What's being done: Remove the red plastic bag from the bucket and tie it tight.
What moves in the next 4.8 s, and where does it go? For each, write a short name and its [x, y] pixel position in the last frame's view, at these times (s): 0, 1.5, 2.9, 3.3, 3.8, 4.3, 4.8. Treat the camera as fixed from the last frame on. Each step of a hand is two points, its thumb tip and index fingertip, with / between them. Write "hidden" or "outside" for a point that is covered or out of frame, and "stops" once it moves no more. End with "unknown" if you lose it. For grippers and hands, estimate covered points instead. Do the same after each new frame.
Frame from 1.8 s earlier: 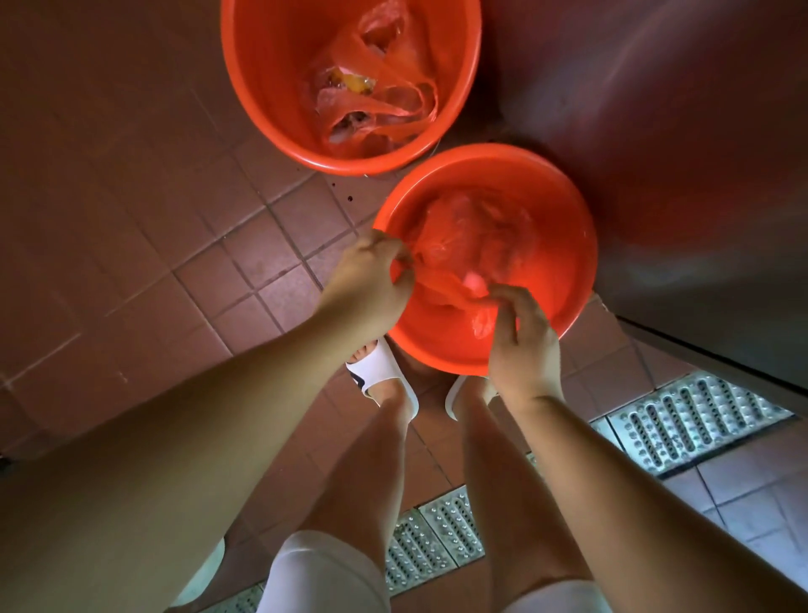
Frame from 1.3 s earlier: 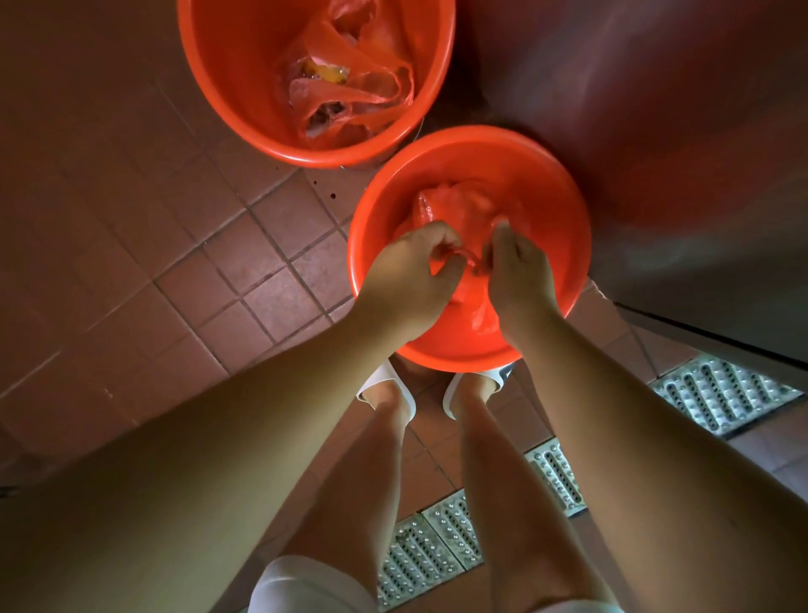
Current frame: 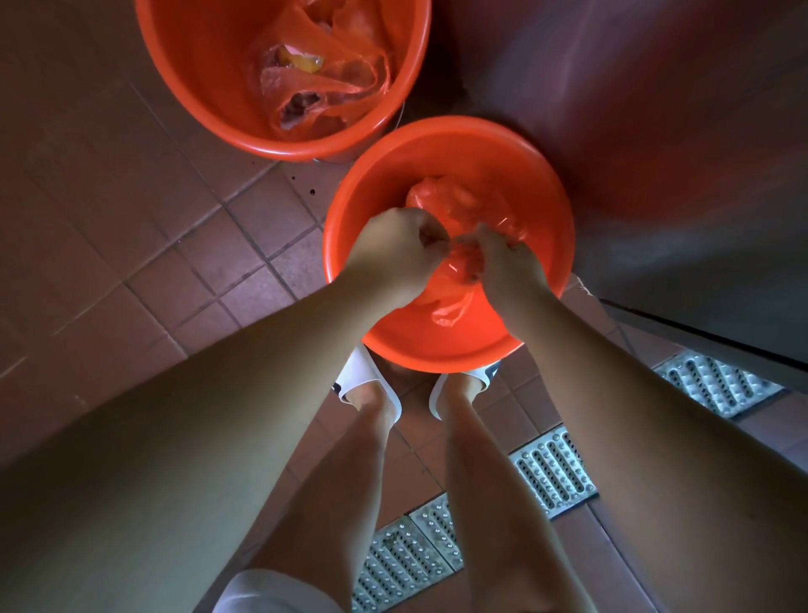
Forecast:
red plastic bag: [460, 231] [464, 217] [458, 234] [462, 245] [471, 232] [473, 210] [483, 209]
left hand: [444, 243]/[448, 247] [470, 255]/[474, 262] [406, 243]/[371, 279] [370, 239]/[328, 271] [359, 233]/[331, 278] [458, 285]/[481, 282] [435, 306]/[438, 291]
right hand: [475, 227]/[447, 249] [491, 244]/[492, 252] [575, 255]/[561, 263] [551, 300]/[582, 332] [593, 313]/[619, 342] [488, 284]/[476, 274] [553, 297]/[550, 298]

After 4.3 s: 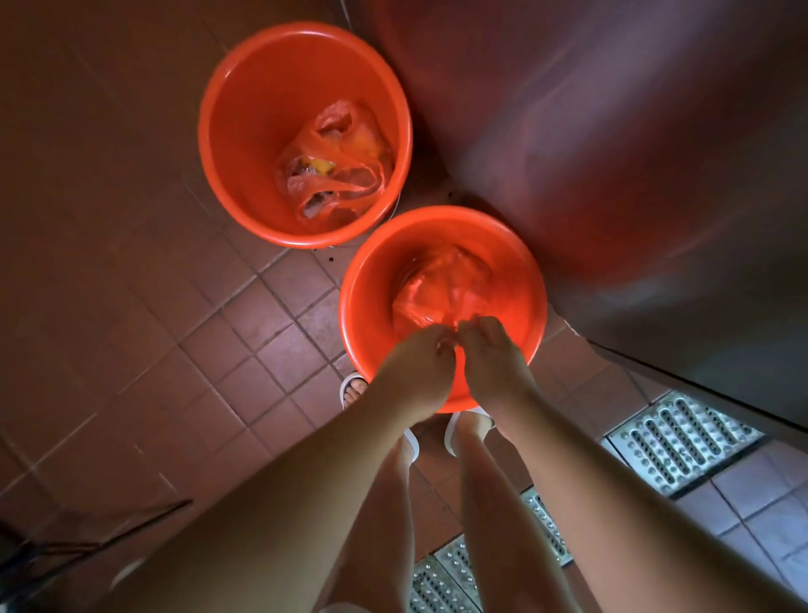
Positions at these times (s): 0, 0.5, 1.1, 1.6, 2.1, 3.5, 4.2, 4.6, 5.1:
red plastic bag: [442, 293] [444, 297] [273, 70] stops
red plastic bag: [336, 164] [336, 164] [336, 164] [336, 164] [336, 164] [310, 128] [315, 125] [320, 151] [321, 134]
left hand: [442, 344]/[461, 340] [421, 364]/[426, 350] [179, 290]/[198, 298] [157, 227]/[163, 219] [255, 165]/[261, 165] [235, 110]/[237, 127] [281, 106]/[280, 119] [288, 107]/[307, 106] [299, 143]/[298, 146]
right hand: [467, 341]/[459, 332] [513, 351]/[516, 349] [329, 283]/[349, 288] [272, 215]/[283, 230] [343, 169]/[350, 176] [358, 76]/[348, 73] [283, 130]/[279, 117] [310, 105]/[294, 137] [328, 115]/[311, 117]

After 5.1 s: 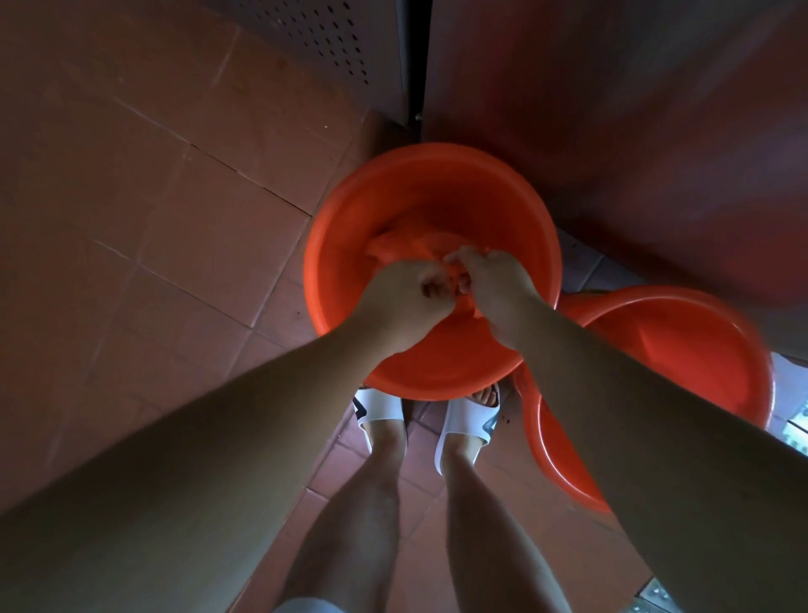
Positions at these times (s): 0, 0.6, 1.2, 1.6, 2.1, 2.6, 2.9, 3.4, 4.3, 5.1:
red plastic bag: [429, 257] [434, 256] [429, 253] [425, 255] [428, 268] [448, 288] [435, 273] [422, 268] [423, 272] [428, 277]
left hand: [448, 301]/[447, 304] [458, 279]/[456, 276] [447, 268]/[453, 265] [435, 269]/[438, 280] [416, 249]/[406, 278] [324, 224]/[304, 258] [412, 277]/[384, 300] [453, 307]/[454, 321] [439, 320]/[436, 330] [446, 335]/[431, 343]
right hand: [462, 252]/[443, 261] [468, 275]/[462, 278] [459, 267]/[457, 264] [454, 284]/[456, 289] [478, 281]/[486, 310] [620, 314]/[602, 337] [523, 309]/[520, 336] [488, 324]/[481, 323] [449, 338]/[450, 336] [450, 361]/[466, 341]

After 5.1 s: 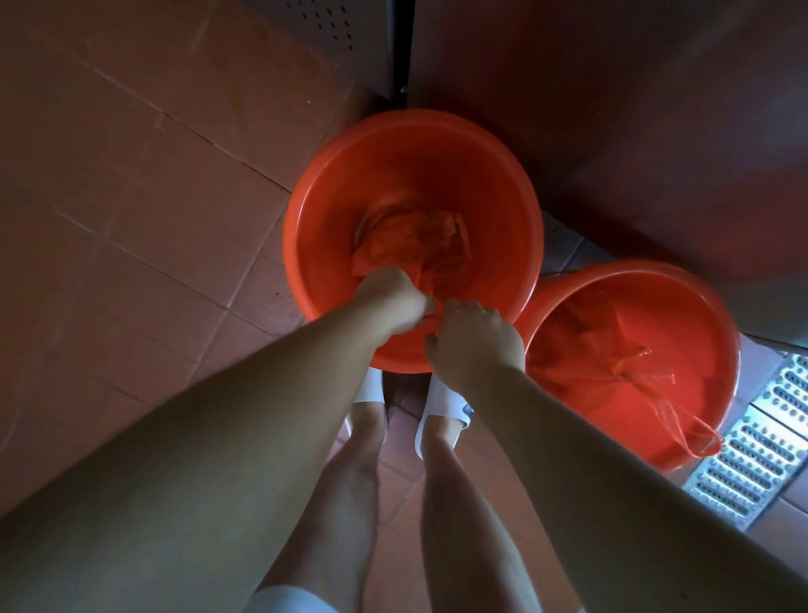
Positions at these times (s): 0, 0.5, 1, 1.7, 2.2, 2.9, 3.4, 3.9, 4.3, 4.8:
red plastic bag: [598, 359] [598, 359] [598, 359] [598, 359] [594, 365] [598, 362] [596, 363] [578, 359] [582, 361] [670, 409]
red plastic bag: [412, 248] [417, 254] [416, 248] [426, 256] [436, 266] [441, 263] [443, 263] [435, 264] [432, 261] [481, 285]
left hand: [430, 305]/[415, 314] [421, 302]/[422, 304] [431, 288]/[433, 291] [437, 300]/[445, 305] [448, 314]/[459, 320] [439, 314]/[452, 321] [438, 314]/[450, 322] [444, 317]/[448, 329] [440, 307]/[441, 314] [465, 280]/[468, 310]
right hand: [433, 330]/[449, 311] [445, 321]/[442, 317] [448, 289]/[437, 296] [585, 417]/[586, 382] [692, 448]/[710, 433] [696, 431]/[704, 398] [677, 396]/[676, 409] [620, 295]/[596, 329] [624, 362]/[619, 357] outside

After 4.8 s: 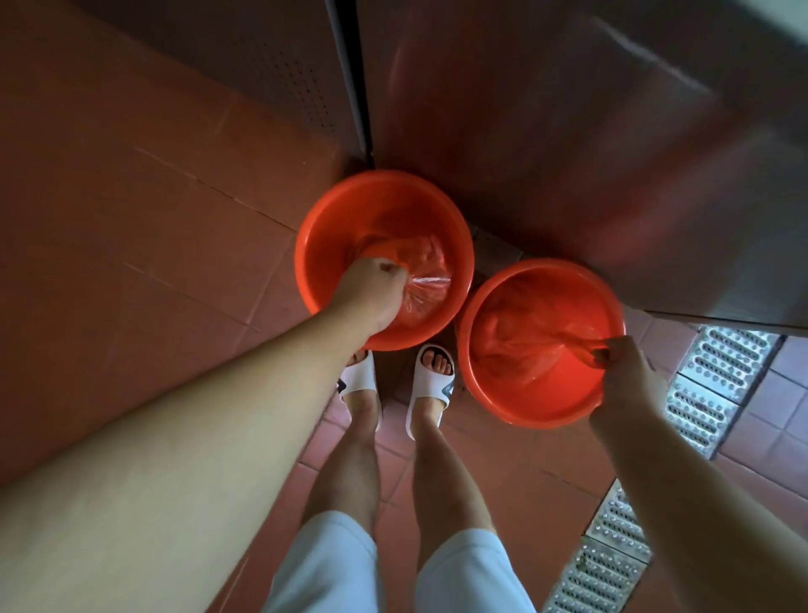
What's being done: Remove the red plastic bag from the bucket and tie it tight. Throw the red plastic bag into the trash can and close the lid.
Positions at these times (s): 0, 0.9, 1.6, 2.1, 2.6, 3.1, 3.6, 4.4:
red plastic bag: [524, 335] hidden hidden hidden outside outside hidden hidden

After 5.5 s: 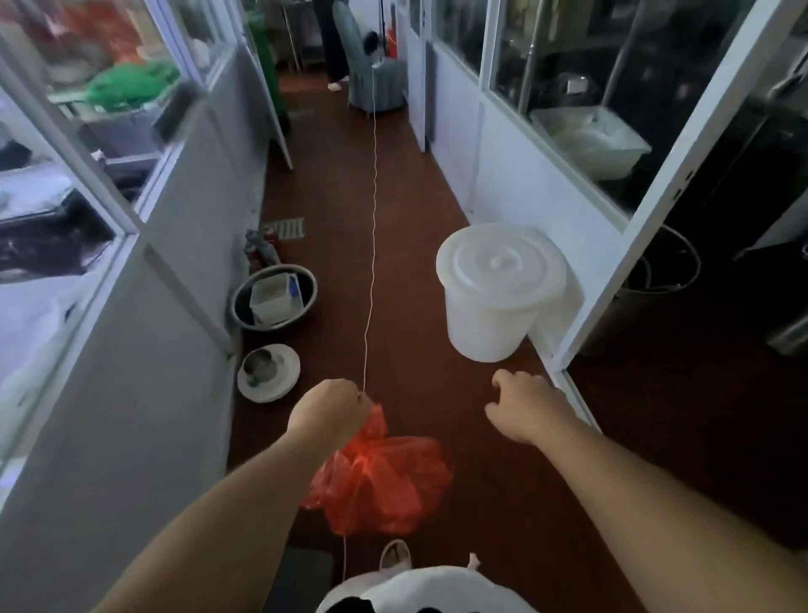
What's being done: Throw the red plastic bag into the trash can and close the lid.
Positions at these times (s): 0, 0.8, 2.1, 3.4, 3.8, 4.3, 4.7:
red plastic bag: [398, 484] [427, 240] [422, 227] [421, 250] [420, 243] [421, 245] [422, 252]
red plastic bag: [341, 465] [393, 225] [405, 209] [408, 235] [405, 227] [407, 230] [409, 236]
left hand: [362, 393]/[349, 413] [392, 205]/[385, 213] [401, 215]/[395, 218] [401, 243]/[396, 240] [398, 236]/[393, 234] [400, 239]/[395, 236] [402, 243]/[397, 241]
right hand: [491, 403]/[496, 382] [487, 214]/[492, 207] [485, 233]/[496, 235] [492, 262]/[496, 262] [492, 263]/[497, 263] [489, 268]/[497, 266] [486, 271]/[500, 271]

